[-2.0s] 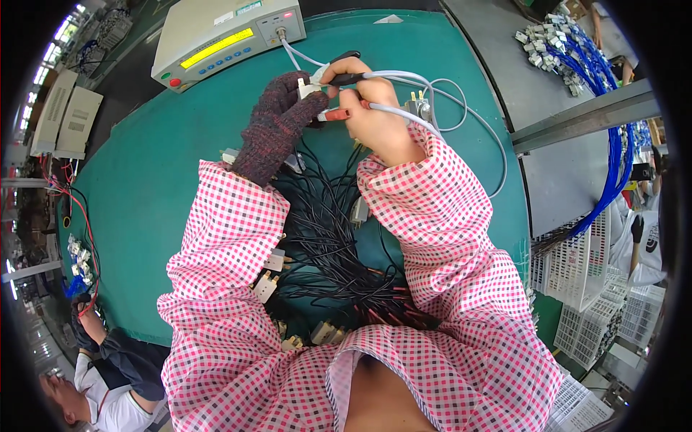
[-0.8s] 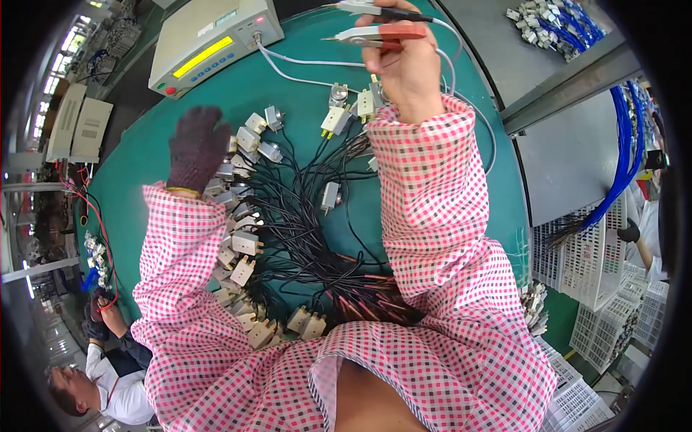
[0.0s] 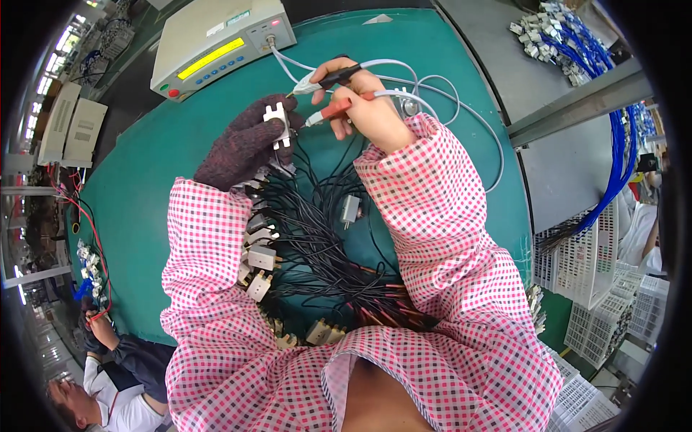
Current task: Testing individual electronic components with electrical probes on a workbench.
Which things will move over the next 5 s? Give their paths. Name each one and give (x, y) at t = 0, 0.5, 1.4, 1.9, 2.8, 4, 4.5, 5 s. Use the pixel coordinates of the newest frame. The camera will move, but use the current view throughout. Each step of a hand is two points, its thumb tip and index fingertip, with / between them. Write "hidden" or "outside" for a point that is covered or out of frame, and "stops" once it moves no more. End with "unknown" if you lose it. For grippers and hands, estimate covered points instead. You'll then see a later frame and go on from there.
red test clip probe: (334, 109) (316, 131) (307, 136) (307, 130) (394, 51) (356, 100) (323, 122) (316, 124)
black test clip probe: (335, 77) (314, 92) (304, 98) (308, 95) (408, 33) (356, 60) (326, 74) (319, 81)
white component with black lead: (277, 122) (275, 121) (278, 119) (280, 120) (336, 109) hidden hidden hidden
left hand: (278, 119)/(289, 102) (275, 122)/(289, 99) (285, 122)/(290, 101) (290, 122)/(289, 98) (350, 114)/(324, 95) (291, 90)/(294, 77) (287, 89)/(286, 73) (281, 95)/(279, 71)
right hand: (334, 92)/(316, 79) (315, 113)/(295, 100) (307, 112)/(296, 115) (308, 111)/(292, 106) (397, 41)/(395, 22) (354, 84)/(342, 58) (319, 107)/(309, 72) (316, 106)/(304, 92)

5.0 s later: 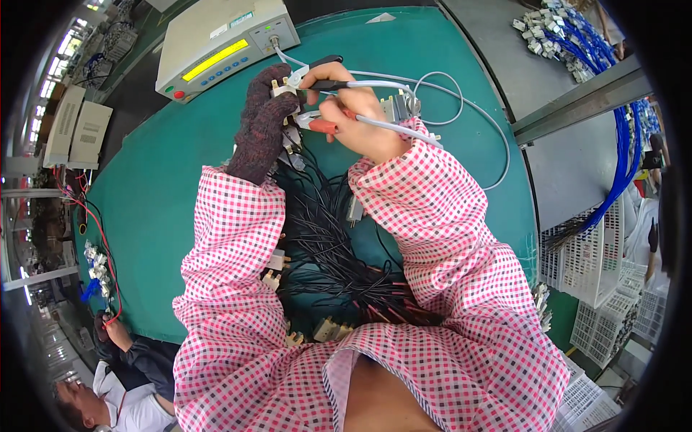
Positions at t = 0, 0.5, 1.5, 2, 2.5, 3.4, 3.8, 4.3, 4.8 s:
red test clip probe: (321, 125) (333, 113) (366, 84) (367, 104) (345, 114) (335, 119) (332, 120) (339, 111) (459, 50)
black test clip probe: (323, 83) (338, 69) (381, 61) (367, 66) (349, 73) (344, 78) (336, 84) (347, 75) (460, 35)
white component with black lead: (284, 95) (288, 92) (373, 116) (373, 116) hidden hidden hidden hidden hidden
white component with black lead: hidden hidden (303, 95) (296, 97) (295, 96) (302, 93) (310, 97) (309, 93) (379, 115)
left hand: (286, 97)/(283, 73) (292, 95)/(285, 69) (306, 93)/(314, 76) (302, 100)/(318, 82) (295, 96)/(309, 83) (312, 96)/(314, 86) (320, 99)/(318, 87) (317, 95)/(316, 85) (346, 111)/(356, 79)
right hand: (321, 108)/(309, 94) (339, 93)/(332, 59) (370, 71)/(370, 61) (359, 86)/(346, 63) (339, 99)/(329, 74) (330, 97)/(323, 80) (337, 96)/(324, 88) (344, 94)/(333, 76) (449, 42)/(443, 23)

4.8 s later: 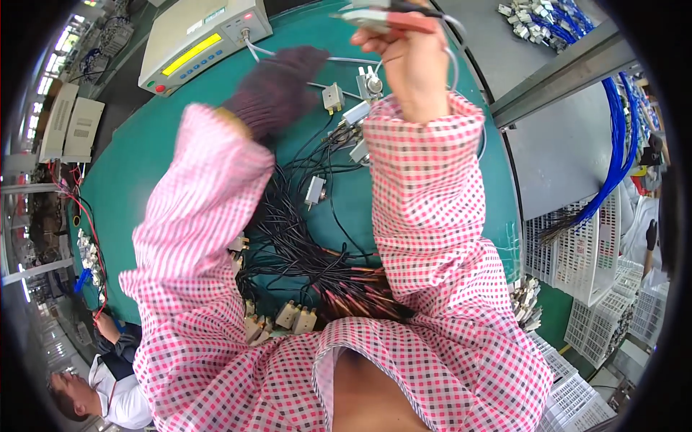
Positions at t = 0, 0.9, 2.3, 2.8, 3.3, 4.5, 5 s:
red test clip probe: (402, 21) (325, 85) (289, 103) (290, 99) (288, 97) (448, 178) (502, 318)
black test clip probe: (402, 5) (322, 44) (289, 67) (290, 63) (293, 60) (435, 118) (480, 289)
white component with black lead: hidden (263, 76) (263, 76) (265, 76) (263, 76) hidden (337, 169)
left hand: (299, 96)/(309, 64) (268, 81)/(277, 72) (271, 80)/(271, 71) (272, 79)/(274, 72) (271, 77)/(276, 69) (358, 156)/(365, 124) (333, 184)/(345, 149)
right hand: (391, 14)/outside (311, 66)/(305, 41) (293, 85)/(281, 78) (295, 80)/(279, 68) (294, 79)/(277, 62) (433, 140)/(402, 104) (488, 299)/(480, 304)

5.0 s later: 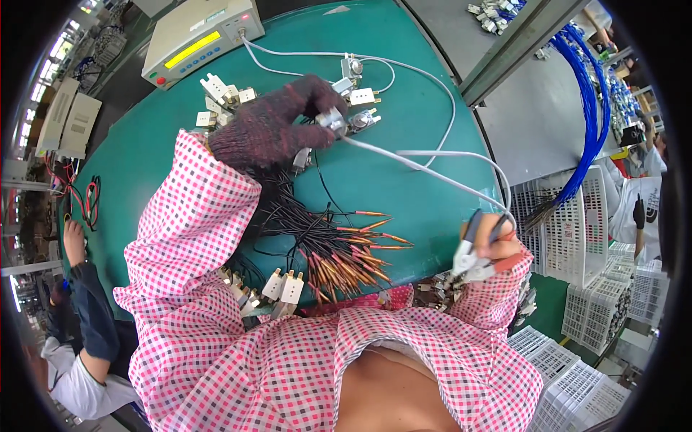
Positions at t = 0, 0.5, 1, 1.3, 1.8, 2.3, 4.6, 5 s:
red test clip probe: (500, 266) (522, 261) (548, 255) (540, 93) (521, 85) (304, 57) (321, 101) (315, 104)
black test clip probe: (472, 238) (510, 216) (552, 189) (562, 77) (565, 77) (332, 24) (312, 63) (308, 65)
white component with black lead: (333, 122) (364, 148) (363, 160) (362, 160) (362, 160) hidden hidden hidden
white component with black lead: (351, 68) (351, 68) (351, 68) (351, 68) (288, 59) (288, 79) hidden hidden
left hand: (329, 139)/(340, 110) (354, 161)/(366, 136) (356, 150)/(368, 122) (355, 98)/(344, 69) (298, 70)/(310, 61) (306, 58)/(311, 52) (281, 94)/(289, 85) (276, 90)/(285, 80)
right hand: (482, 249)/(475, 252) (390, 328)/(371, 331) (562, 233)/(540, 221) (560, 84)/(561, 66) (526, 58)/(547, 48) (315, 40)/(316, 21) (314, 85)/(297, 65) (309, 87)/(292, 68)

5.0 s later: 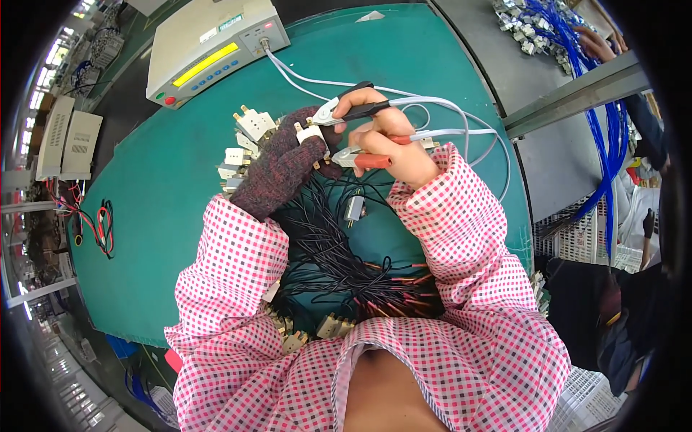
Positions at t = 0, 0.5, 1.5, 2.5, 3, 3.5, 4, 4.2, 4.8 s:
red test clip probe: (370, 161) (362, 170) (382, 152) (370, 104) (347, 133) (356, 130) (337, 151) (346, 143) (337, 148)
black test clip probe: (359, 110) (354, 117) (379, 94) (397, 77) (371, 95) (373, 87) (355, 102) (361, 96) (354, 107)
white component with black lead: (311, 139) (308, 139) (290, 137) hidden hidden hidden hidden hidden hidden
white component with black lead: hidden hidden hidden (334, 106) (314, 116) (306, 115) (300, 110) (306, 104) (310, 107)
left hand: (321, 139)/(323, 116) (319, 140)/(317, 119) (303, 144)/(300, 120) (334, 110)/(339, 94) (311, 102)/(325, 101) (302, 105)/(319, 100) (304, 111)/(309, 103) (309, 114)/(312, 95) (309, 109)/(314, 90)
right hand: (363, 141)/(339, 113) (357, 144)/(340, 125) (376, 124)/(366, 96) (384, 92)/(390, 77) (358, 115)/(361, 88) (364, 112)/(363, 79) (339, 127)/(338, 96) (345, 121)/(346, 90) (342, 124)/(333, 106)

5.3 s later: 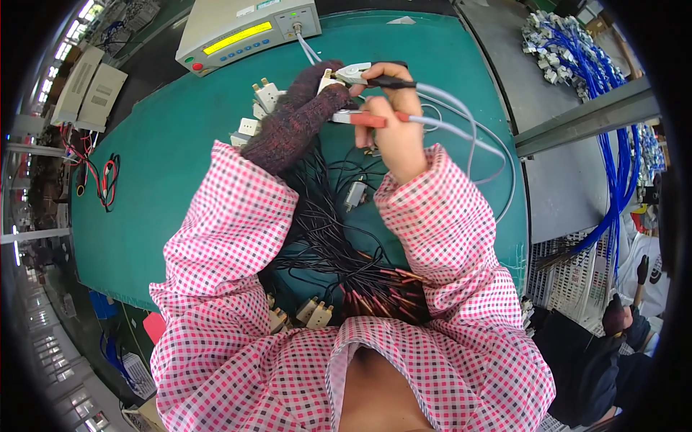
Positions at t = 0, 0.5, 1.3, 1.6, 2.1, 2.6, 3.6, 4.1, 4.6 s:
red test clip probe: (365, 120) (470, 85) (361, 120) (346, 129) (334, 124) (335, 127) (512, 87) (368, 106) (394, 116)
black test clip probe: (384, 80) (491, 67) (387, 79) (376, 83) (358, 85) (359, 89) (541, 78) (387, 83) (404, 77)
white component with black lead: (330, 87) (406, 119) hidden hidden hidden hidden hidden hidden hidden
white component with black lead: hidden hidden (309, 71) (309, 73) (313, 74) (310, 80) (389, 134) hidden hidden
white component with black lead: hidden hidden hidden hidden hidden hidden (292, 90) (330, 98) (325, 92)
left hand: (336, 92)/(336, 69) (350, 119)/(360, 95) (316, 71)/(328, 58) (318, 72)/(324, 61) (322, 77)/(325, 57) (320, 85)/(324, 58) (385, 150)/(382, 123) (327, 83)/(342, 87) (334, 96)/(342, 92)
right hand: (376, 99)/(374, 71) (487, 70)/(480, 51) (371, 100)/(376, 68) (354, 102)/(352, 78) (347, 99)/(341, 78) (350, 103)/(338, 85) (525, 78)/(535, 62) (377, 93)/(376, 79) (397, 97)/(389, 71)

